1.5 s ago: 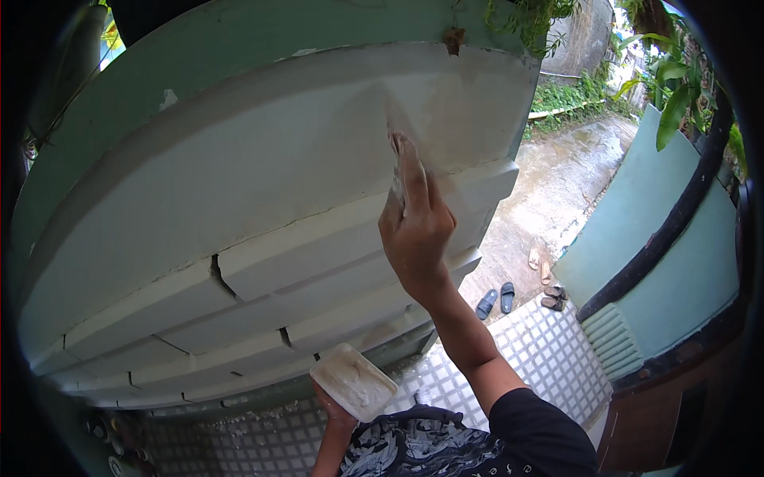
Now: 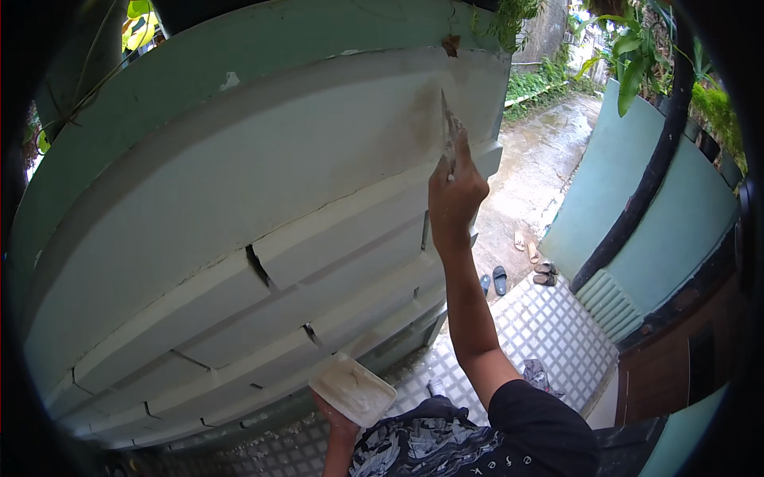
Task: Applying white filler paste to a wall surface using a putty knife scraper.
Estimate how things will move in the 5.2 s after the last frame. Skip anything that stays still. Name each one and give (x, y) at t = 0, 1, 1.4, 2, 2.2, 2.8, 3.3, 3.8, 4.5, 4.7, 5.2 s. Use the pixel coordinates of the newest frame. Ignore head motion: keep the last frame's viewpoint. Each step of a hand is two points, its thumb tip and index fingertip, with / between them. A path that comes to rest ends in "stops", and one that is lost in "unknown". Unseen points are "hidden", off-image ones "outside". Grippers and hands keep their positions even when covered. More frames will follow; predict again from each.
red putty scraper: (449, 129) (469, 95) (419, 124) (393, 129) (419, 95) (475, 112) (476, 106) (479, 94) (512, 95) (447, 110) (455, 129)
plastic tub of white filler: (353, 390) (357, 386) (362, 382) (368, 377) (370, 376) (366, 373) (371, 378) (368, 378) (364, 378) (369, 375) (386, 364)
right hand: (444, 160)/(458, 127) (454, 127)/(469, 91) (426, 155)/(437, 115) (410, 155)/(400, 133) (438, 121)/(431, 110) (478, 135)/(479, 123) (463, 132)/(478, 106) (469, 124)/(482, 99) (511, 112)/(519, 94) (455, 135)/(456, 113) (458, 151)/(460, 126)

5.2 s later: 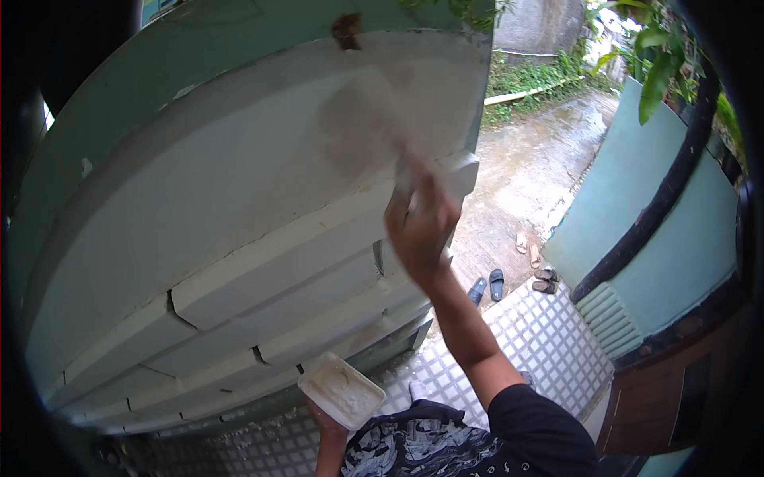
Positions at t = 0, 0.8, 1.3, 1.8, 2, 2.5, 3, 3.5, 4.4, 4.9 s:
red putty scraper: (400, 149) (329, 359) (325, 394) (330, 391) (329, 392) (338, 366) (388, 162) (313, 149) (331, 171) (379, 191)
plastic tub of white filler: (341, 391) (320, 384) (323, 388) (325, 391) (325, 392) (325, 394) (320, 404) stops
left hand: (298, 396)/(313, 384) (280, 384)/(310, 351) (277, 392)/(307, 367) (281, 391)/(317, 368) (282, 390)/(318, 368) (288, 402)/(305, 373) (276, 412)/(286, 397) (278, 402)/(296, 380) stops
right hand: (404, 179)/(406, 145) (350, 363)/(345, 341) (336, 404)/(322, 378) (341, 389)/(332, 370) (343, 387)/(335, 370) (353, 357)/(345, 349) (401, 194)/(428, 155) (316, 189)/(322, 148) (328, 201)/(346, 168) (400, 186)/(413, 138)

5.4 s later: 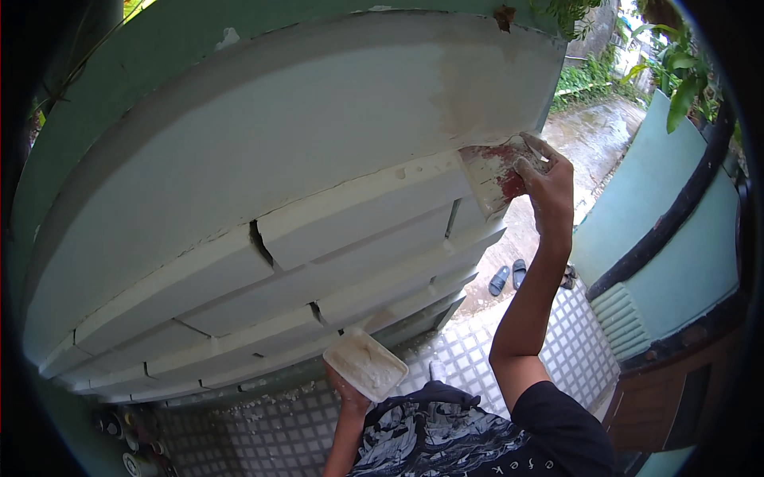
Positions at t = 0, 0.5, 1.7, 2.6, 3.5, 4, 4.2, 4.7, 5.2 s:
red putty scraper: (498, 171) (458, 180) (513, 128) (439, 94) (418, 96) (463, 84) (474, 90) (395, 117) (492, 113)
left hand: (325, 361)/(345, 341) (330, 340)/(360, 326) (328, 343)/(355, 330) (330, 344)/(357, 331) (327, 345)/(356, 333) (325, 347)/(352, 334) (323, 348)/(350, 334) (321, 349)/(349, 336) (318, 350)/(345, 336)
right hand: (517, 162)/(521, 137) (478, 169)/(482, 141) (534, 132)/(542, 122) (437, 121)/(467, 89) (421, 127)/(448, 93) (464, 112)/(494, 86) (481, 113)/(489, 95) (397, 159)/(399, 126) (492, 138)/(520, 113)

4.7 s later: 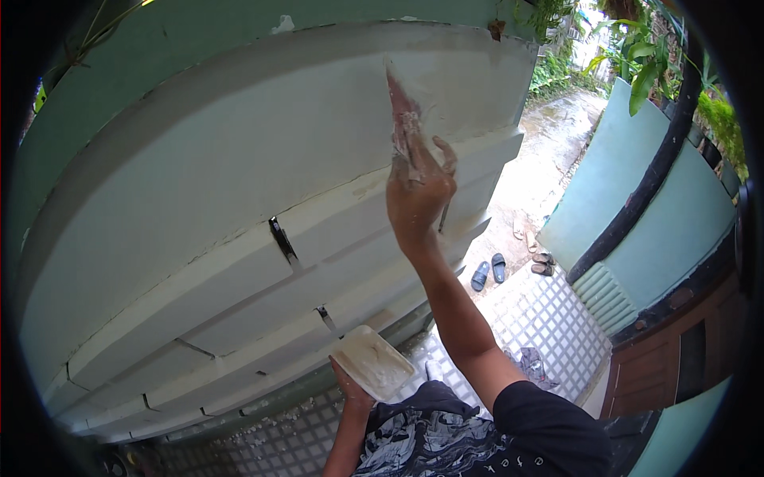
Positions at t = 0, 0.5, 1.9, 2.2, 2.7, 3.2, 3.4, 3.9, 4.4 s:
red putty scraper: (403, 117) (486, 111) (337, 120) (473, 106) (478, 94) (483, 93) (433, 102) (492, 145) (466, 148)
plastic tub of white filler: (372, 364) (368, 365) (365, 368) (363, 373) (368, 368) (358, 368) (347, 373) (339, 381) (341, 380)
left hand: (330, 355)/(355, 339) (326, 356)/(350, 340) (324, 370)/(343, 348) (323, 390)/(338, 365) (329, 369)/(347, 346) (319, 368)/(338, 344) (307, 373)/(328, 350) (307, 380)/(313, 363) (303, 376)/(322, 357)
right hand: (406, 155)/(408, 125) (488, 131)/(509, 110) (371, 156)/(361, 122) (470, 129)/(478, 102) (468, 122)/(482, 90) (484, 119)/(489, 88) (427, 132)/(428, 100) (504, 156)/(501, 142) (490, 159)/(473, 140)

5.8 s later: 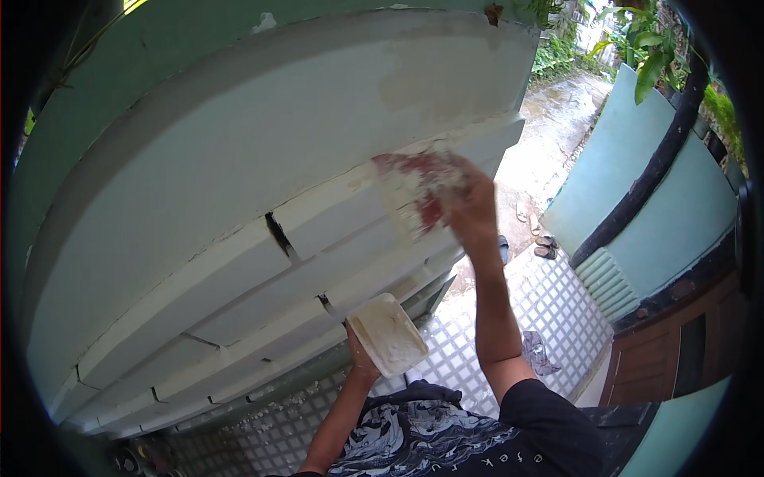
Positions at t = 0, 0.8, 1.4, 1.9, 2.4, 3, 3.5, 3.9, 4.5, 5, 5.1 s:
red putty scraper: (418, 187) (413, 170) (405, 163) (455, 143) (473, 131) (500, 130) (427, 159) (403, 174) (405, 156) (408, 166) (435, 155)
left hand: (347, 319)/(380, 306) (342, 328)/(374, 314) (337, 329)/(368, 314) stops
right hand: (434, 186)/(435, 159) (433, 179)/(419, 168) (426, 165)/(415, 151) (474, 144)/(458, 129) (489, 134)/(482, 124) (505, 141)/(494, 127) (451, 162)/(430, 150) (435, 177)/(405, 163) (433, 155)/(415, 142) (430, 165)/(409, 156) (437, 165)/(418, 156)

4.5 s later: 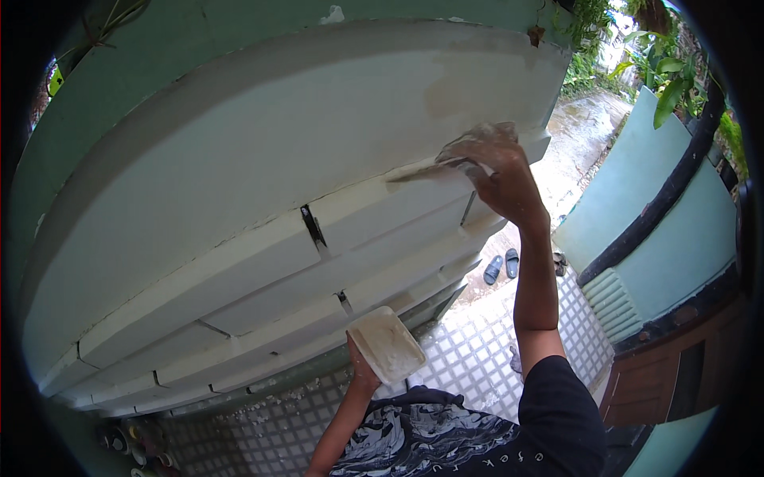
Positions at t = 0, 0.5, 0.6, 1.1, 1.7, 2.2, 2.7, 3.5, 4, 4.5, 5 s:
red putty scraper: (442, 165) (443, 174) (470, 166) (453, 154) (446, 179) (476, 157) (476, 155) (522, 141) (540, 147) (445, 275) (411, 327)
plastic tub of white filler: hidden hidden (387, 346) (386, 346) (385, 346) (385, 346) (389, 344) (392, 346) (389, 343) (392, 328) (386, 343)
right hand: (467, 166)/(453, 152) (463, 175)/(445, 165) (471, 176)/(455, 165) (474, 155)/(458, 141) (469, 184)/(449, 172) (479, 174)/(465, 162) (495, 163)/(487, 152) (536, 149)/(530, 139) (550, 151)/(547, 145) (463, 276)/(461, 264) (422, 324)/(421, 311)

